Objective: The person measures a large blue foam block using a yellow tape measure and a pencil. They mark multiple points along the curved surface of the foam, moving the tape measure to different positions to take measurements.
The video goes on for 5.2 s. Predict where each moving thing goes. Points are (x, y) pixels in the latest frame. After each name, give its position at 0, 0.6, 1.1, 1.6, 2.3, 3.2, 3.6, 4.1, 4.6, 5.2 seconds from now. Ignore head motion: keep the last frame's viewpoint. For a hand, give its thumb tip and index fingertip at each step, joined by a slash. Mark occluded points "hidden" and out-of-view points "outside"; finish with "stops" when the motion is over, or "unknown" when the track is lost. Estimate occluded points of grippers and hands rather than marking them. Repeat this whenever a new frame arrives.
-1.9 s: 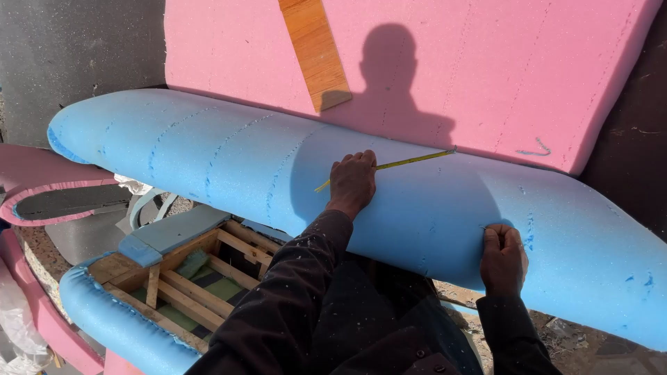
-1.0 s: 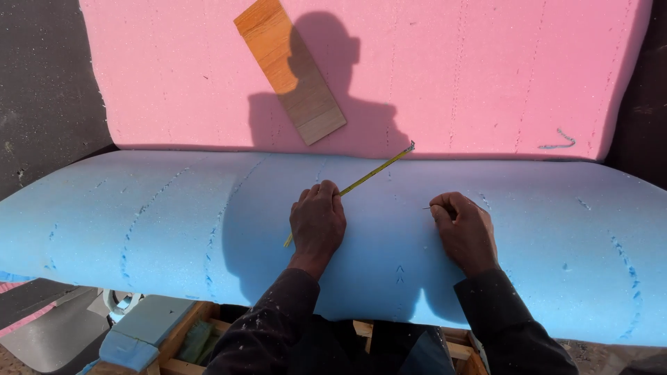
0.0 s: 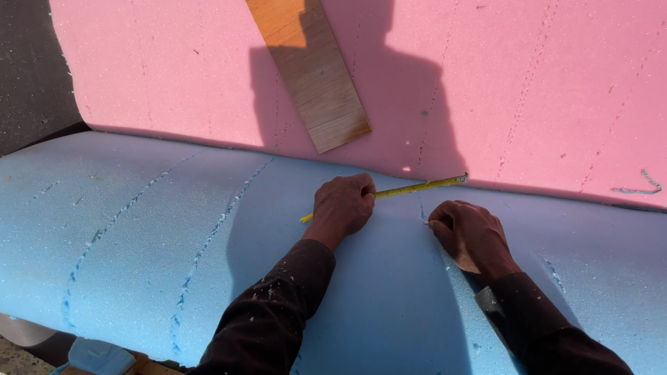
yellow tape measure: (388, 194) (388, 192) (387, 202) (388, 206) (391, 219) (324, 267) (323, 268) stops
thin metal marking nail: (427, 223) (431, 237) (433, 246) (432, 250) (435, 284) (465, 282) (462, 282) (461, 281) (463, 282) (456, 278)
left hand: (369, 195)/(370, 198) (366, 194)/(373, 199) (365, 202)/(371, 209) (365, 207)/(370, 212) (369, 219)/(372, 225) (298, 263)/(301, 267) (298, 263)/(301, 270) (296, 265)/(299, 272) stops
right hand: (437, 223)/(433, 226) (438, 233)/(438, 244) (438, 244)/(438, 253) (442, 249)/(439, 258) (447, 287)/(443, 292) (470, 286)/(477, 279) (467, 288)/(469, 282) (465, 287)/(468, 280) (466, 289)/(471, 279) (461, 283)/(467, 277)

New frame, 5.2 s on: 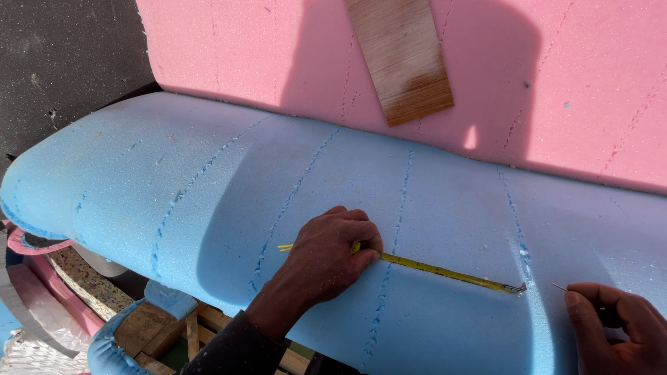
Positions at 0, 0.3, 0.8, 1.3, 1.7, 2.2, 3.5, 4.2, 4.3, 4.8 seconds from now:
yellow tape measure: (403, 261) (408, 263) (406, 261) (409, 261) (405, 260) (405, 259) (414, 289) (410, 301) (405, 299) (404, 298)
thin metal marking nail: (562, 288) (535, 295) (514, 291) (560, 284) (547, 288) (549, 295) (590, 328) (596, 324) (583, 330) (547, 333)
left hand: (374, 254)/(375, 261) (384, 254)/(382, 262) (371, 255)/(382, 259) (378, 253)/(383, 261) (379, 251)/(384, 258) (376, 252)/(384, 257) (377, 277)/(384, 280) (373, 285)/(380, 295) (366, 285)/(377, 294) (367, 286)/(379, 293)
right hand: (569, 295)/(576, 289) (546, 310)/(538, 288) (521, 297)/(518, 284) (571, 290)/(567, 282) (559, 296)/(555, 289) (561, 303)/(555, 296) (596, 336)/(599, 333) (603, 337)/(607, 329) (597, 343)/(598, 336) (563, 346)/(557, 340)

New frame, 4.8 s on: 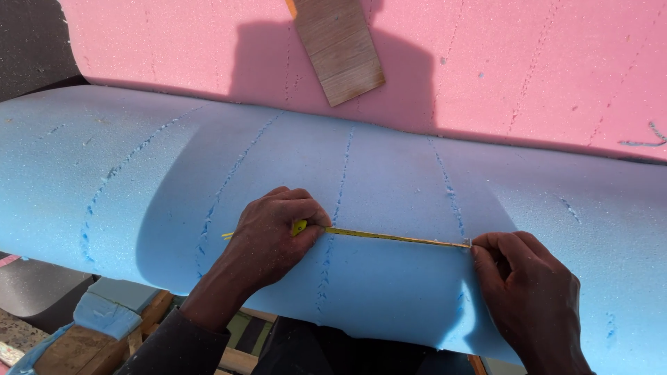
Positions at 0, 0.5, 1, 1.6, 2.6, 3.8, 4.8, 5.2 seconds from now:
yellow tape measure: (349, 232) (351, 220) (350, 218) (342, 272) (342, 321) (347, 321) (342, 347) (341, 344)
thin metal marking nail: (469, 246) (473, 241) (478, 291) (486, 319) (492, 298) (451, 355) (420, 364) (424, 361)
left hand: (315, 225)/(326, 232) (313, 219)/(323, 225) (311, 217)/(322, 222) (310, 267)/(315, 269) (301, 312)/(308, 314) (308, 316)/(315, 319) (304, 338)/(311, 334) (302, 334)/(309, 333)
right hand: (481, 252)/(477, 251) (487, 245)/(483, 244) (488, 296)/(484, 293) (494, 329)/(499, 324) (502, 302)/(506, 303) (454, 363)/outside (422, 373)/outside (426, 367)/(430, 373)

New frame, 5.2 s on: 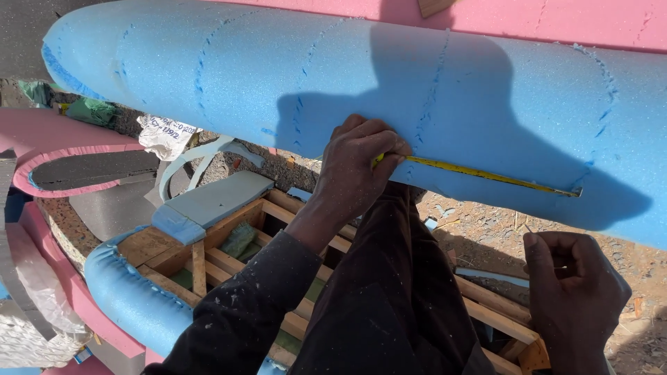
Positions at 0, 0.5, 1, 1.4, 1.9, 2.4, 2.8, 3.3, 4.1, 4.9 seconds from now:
yellow tape measure: (443, 166) (444, 166) (444, 166) (444, 163) (446, 163) (557, 190) (605, 218) (612, 216) (613, 217) (650, 203)
thin metal marking nail: (528, 230) (566, 207) (552, 213) (537, 223) (524, 237) (615, 249) (647, 272) outside outside outside
left hand: (401, 153)/(407, 154) (406, 154)/(410, 156) (408, 152)/(410, 154) (406, 151)/(411, 152) (408, 152)/(413, 153) (516, 175)/(516, 179) (560, 204)/(572, 205) (562, 200)/(571, 202) (562, 200)/(575, 200) (587, 189)/(595, 188)
right hand: (532, 233)/(535, 246) (571, 213)/(570, 227) (554, 219)/(550, 230) (535, 230)/(535, 241) (524, 242)/(524, 256) (628, 260)/(602, 265) (652, 277)/(630, 281) outside outside outside

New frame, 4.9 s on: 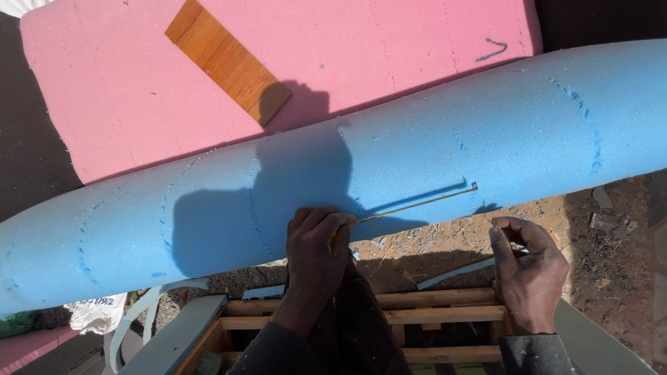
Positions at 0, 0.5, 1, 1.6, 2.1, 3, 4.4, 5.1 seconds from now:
yellow tape measure: (384, 214) (369, 192) (371, 192) (366, 185) (363, 182) (357, 147) (360, 147) (358, 141)
thin metal marking nail: (491, 224) (482, 196) (487, 178) (476, 180) (476, 179) (483, 122) (468, 121) (466, 124)
left hand: (349, 222)/(353, 219) (335, 198)/(343, 201) (337, 196)/(346, 201) (339, 193)/(343, 190) (336, 191)/(339, 188) (327, 151)/(341, 153) (339, 152)/(340, 150) (337, 147)/(337, 146)
right hand: (497, 229)/(498, 226) (486, 198)/(488, 199) (496, 185)/(495, 177) (483, 188)/(480, 182) (483, 189)/(482, 185) (490, 125)/(488, 119) (472, 112)/(471, 116) (474, 119)/(471, 121)

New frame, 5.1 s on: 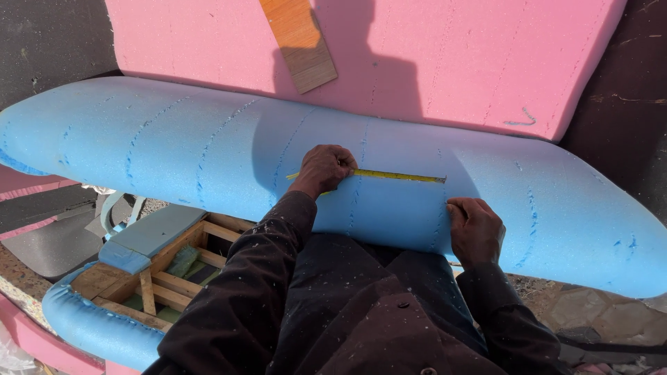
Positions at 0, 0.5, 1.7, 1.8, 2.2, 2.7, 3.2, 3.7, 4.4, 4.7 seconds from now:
yellow tape measure: (369, 173) (369, 173) (371, 192) (371, 192) (367, 193) (371, 178) (377, 167) (373, 166) stops
thin metal marking nail: (446, 204) (443, 212) (495, 229) (489, 234) (486, 243) (473, 224) hidden hidden hidden (458, 180)
left hand: (352, 170)/(352, 170) (353, 170)/(354, 169) (352, 189)/(353, 190) (351, 188)/(353, 189) (345, 187)/(353, 192) (346, 172)/(355, 178) (351, 160)/(361, 163) (346, 159)/(358, 164) (354, 157)/(361, 159) (356, 157)/(361, 158)
right hand: (452, 205)/(451, 203) (448, 214)/(447, 212) (505, 234)/(502, 227) (498, 236)/(495, 230) (494, 244)/(489, 236) (475, 232)/(477, 220) (471, 220)/(476, 212) (470, 212)/(472, 211) (467, 181)/(466, 176) (465, 178)/(464, 178)

